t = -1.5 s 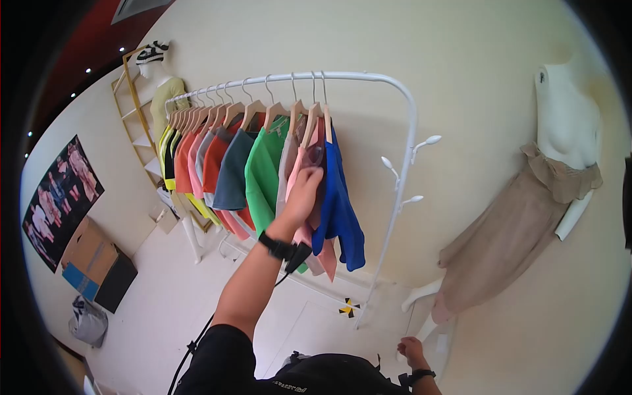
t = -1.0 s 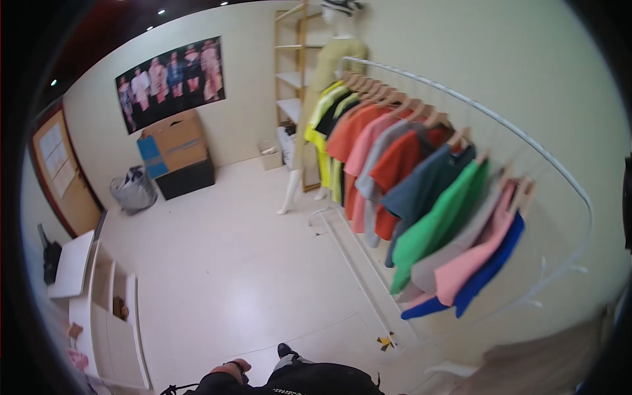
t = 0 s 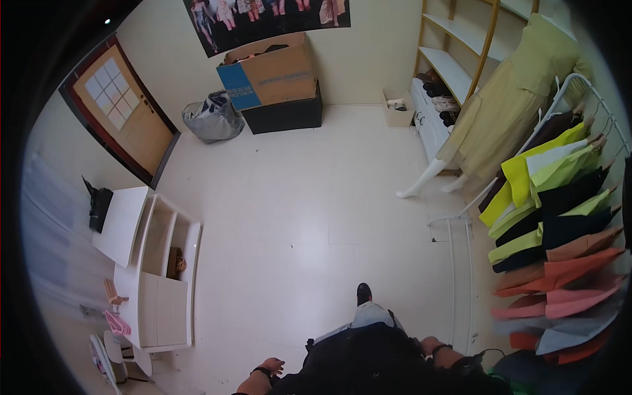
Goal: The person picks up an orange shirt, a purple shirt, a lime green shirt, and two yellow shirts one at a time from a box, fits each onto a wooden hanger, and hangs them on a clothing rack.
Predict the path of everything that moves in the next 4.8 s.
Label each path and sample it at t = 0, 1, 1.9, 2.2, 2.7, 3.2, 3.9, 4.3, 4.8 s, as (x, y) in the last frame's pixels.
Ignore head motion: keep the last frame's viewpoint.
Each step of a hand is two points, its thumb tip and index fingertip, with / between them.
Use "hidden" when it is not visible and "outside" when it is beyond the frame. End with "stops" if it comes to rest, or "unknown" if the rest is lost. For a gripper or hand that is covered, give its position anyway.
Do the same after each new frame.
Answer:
orange T-shirt: hidden (252, 55) (252, 55) (251, 51) (254, 49) (237, 60) (223, 94) (204, 107) (156, 136)
left hand: (284, 360)/(283, 363) (249, 187)/(250, 191) (249, 142)/(250, 146) (233, 107)/(234, 109) (243, 84)/(243, 86) (239, 59)/(235, 64) (214, 96)/(213, 99) (199, 112)/(202, 118) (162, 135)/(162, 142)
right hand: (418, 347)/(419, 348) (382, 193)/(382, 196) (290, 61)/(290, 61) (264, 52)/(264, 52) (251, 48)/(249, 48) (247, 53)/(245, 54) (210, 89)/(207, 91) (192, 108)/(191, 109) (145, 140)/(144, 138)

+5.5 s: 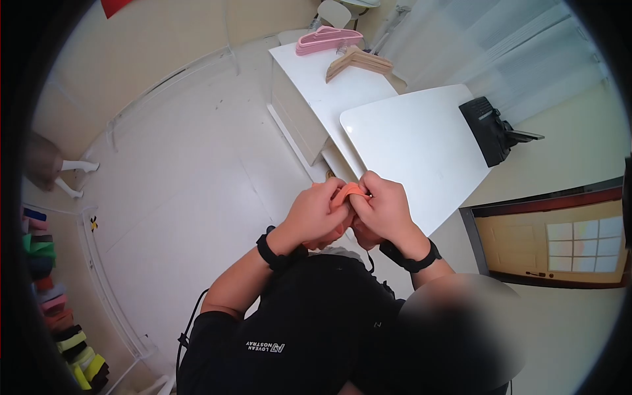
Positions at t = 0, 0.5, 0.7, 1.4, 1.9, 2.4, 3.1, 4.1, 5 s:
orange T-shirt: (346, 197) (267, 106) (264, 82) (266, 41) (258, 42) (231, 33) (129, 109) (86, 149) (47, 193)
wooden hanger: (353, 53) (353, 53) (353, 53) (350, 53) (350, 41) outside (158, 65) (87, 124) (39, 185)
left hand: (344, 210)/(344, 191) (214, 94)/(221, 90) (218, 60)/(223, 55) (230, 43)/(231, 39) (226, 43)/(225, 43) (206, 29)/(205, 36) (86, 115)/(89, 118) (75, 185)/(71, 187) (43, 214)/(43, 220)
right hand: (358, 191)/(368, 194) (310, 117)/(308, 112) (320, 108)/(307, 103) (355, 52)/(354, 49) (356, 38)/(354, 35) outside (157, 67)/(156, 64) (84, 121)/(85, 122) (39, 161)/(37, 162)

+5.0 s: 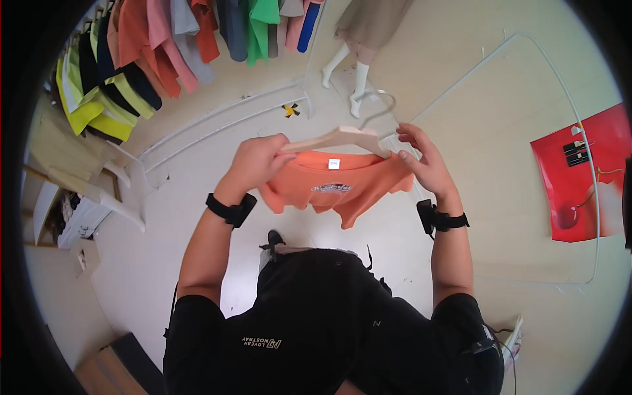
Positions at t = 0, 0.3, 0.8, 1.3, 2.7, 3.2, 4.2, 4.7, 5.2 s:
orange T-shirt: (334, 188) (301, 151) (299, 102) (327, 63) (340, 44) outside outside stops
wooden hanger: (351, 136) (308, 85) (312, 60) (333, 33) (333, 24) outside outside outside hidden
left hand: (293, 159)/(282, 154) (252, 114)/(250, 109) (268, 76)/(268, 71) (308, 45)/(303, 44) (327, 41)/(325, 43) outside (320, 31)/(304, 26) (318, 230)/(311, 232) (305, 269)/(306, 268)
right hand: (401, 153)/(400, 136) (381, 127)/(377, 120) (358, 88)/(352, 80) (351, 20)/(362, 12) (375, 46)/(373, 45) (374, 51)/(371, 50) (356, 71)/(355, 73) (332, 104)/(336, 106) (245, 134)/(246, 133)

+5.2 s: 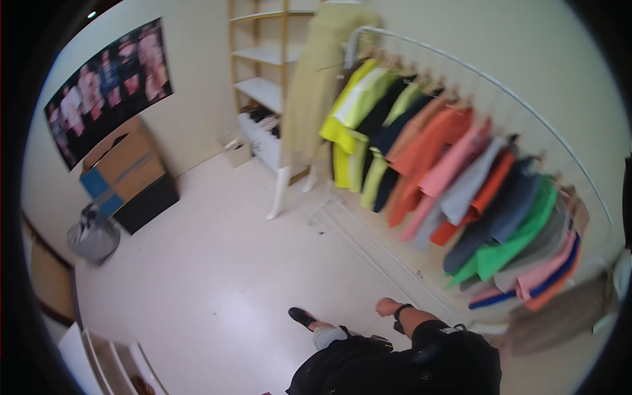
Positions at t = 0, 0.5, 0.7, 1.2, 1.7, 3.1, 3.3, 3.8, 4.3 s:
black T-shirt with paper tag: hidden hidden hidden (106, 147) (106, 147) (99, 134) (91, 119) (104, 152) (96, 143)
left hand: (267, 394)/(268, 393) (252, 390)/(256, 391) (265, 385)/(271, 386) (155, 362)/(159, 364) (125, 306)/(130, 310) (88, 180)/(89, 183) (89, 174)/(89, 176) (94, 181)/(94, 183) (94, 176)/(95, 178)
right hand: (379, 314)/(380, 313) (266, 249)/(267, 251) (218, 244)/(219, 245) (195, 255)/(200, 257) (166, 222)/(168, 224) (99, 135)/(97, 134) (94, 114)/(93, 110) (115, 148)/(115, 146) (94, 152)/(92, 152)

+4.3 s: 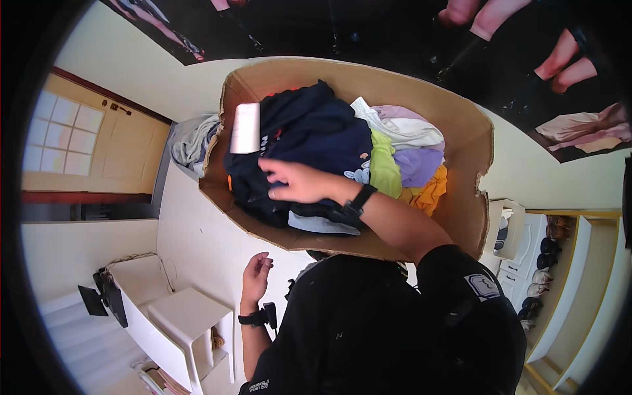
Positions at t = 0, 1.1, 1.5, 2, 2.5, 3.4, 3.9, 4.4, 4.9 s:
purple T-shirt: (418, 165) (418, 165) (399, 164) (358, 187) (319, 175) (156, 295) (187, 366) (205, 390) (191, 389)
black T-shirt with paper tag: (296, 133) (298, 112) (298, 112) (298, 112) (298, 112) hidden hidden hidden hidden
navy T-shirt with print: (331, 158) (297, 154) (297, 154) (297, 154) (297, 154) (297, 154) hidden hidden hidden
lime green T-shirt: (384, 166) (372, 163) (327, 168) (273, 188) (220, 168) (260, 180) (260, 180) hidden hidden
left hand: (268, 262)/(267, 255) (266, 283)/(266, 276) (264, 273)/(260, 262) (255, 225)/(245, 209) (222, 197)/(221, 188) (201, 314)/(183, 303) (214, 376)/(212, 373) (198, 394)/outside outside/(198, 394)
right hand: (276, 190)/(267, 166) (390, 168)/(397, 157) (317, 175)/(315, 162) (307, 230)/(288, 193) (389, 127)/(381, 124) (188, 366)/(176, 370) (135, 353)/(135, 349) (199, 386)/(199, 386) (180, 393)/(182, 394)

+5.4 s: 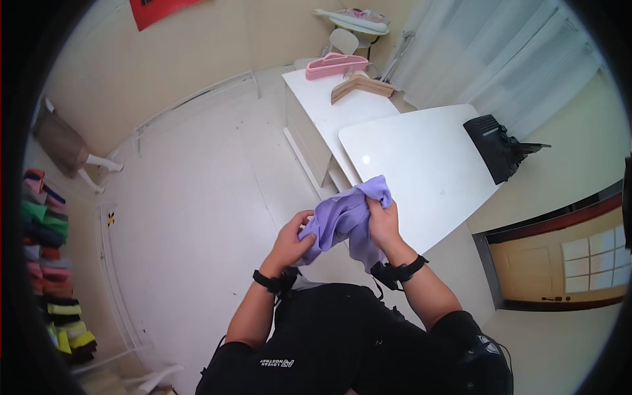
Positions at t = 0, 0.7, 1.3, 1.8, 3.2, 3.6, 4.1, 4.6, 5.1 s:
purple T-shirt: (344, 219) (275, 120) (258, 71) (255, 82) (216, 73) (210, 94) (198, 108) (190, 136) (165, 150)
wooden hanger: (357, 81) (357, 81) (354, 77) (353, 87) (229, 70) (234, 80) (225, 91) (200, 102) (180, 101)
left hand: (312, 237)/(311, 214) (232, 123)/(237, 122) (234, 68)/(235, 67) (223, 80)/(225, 78) (186, 60)/(185, 59) (165, 88)/(160, 90) (174, 97)/(168, 99) (165, 146)/(155, 153) (140, 165)/(133, 160)
right hand: (368, 193)/(360, 191) (303, 105)/(299, 102) (349, 73)/(358, 74) (349, 81)/(360, 81) (235, 60)/(229, 66) (235, 77)/(229, 78) (223, 89)/(219, 90) (200, 100)/(195, 104) (177, 100)/(174, 104)

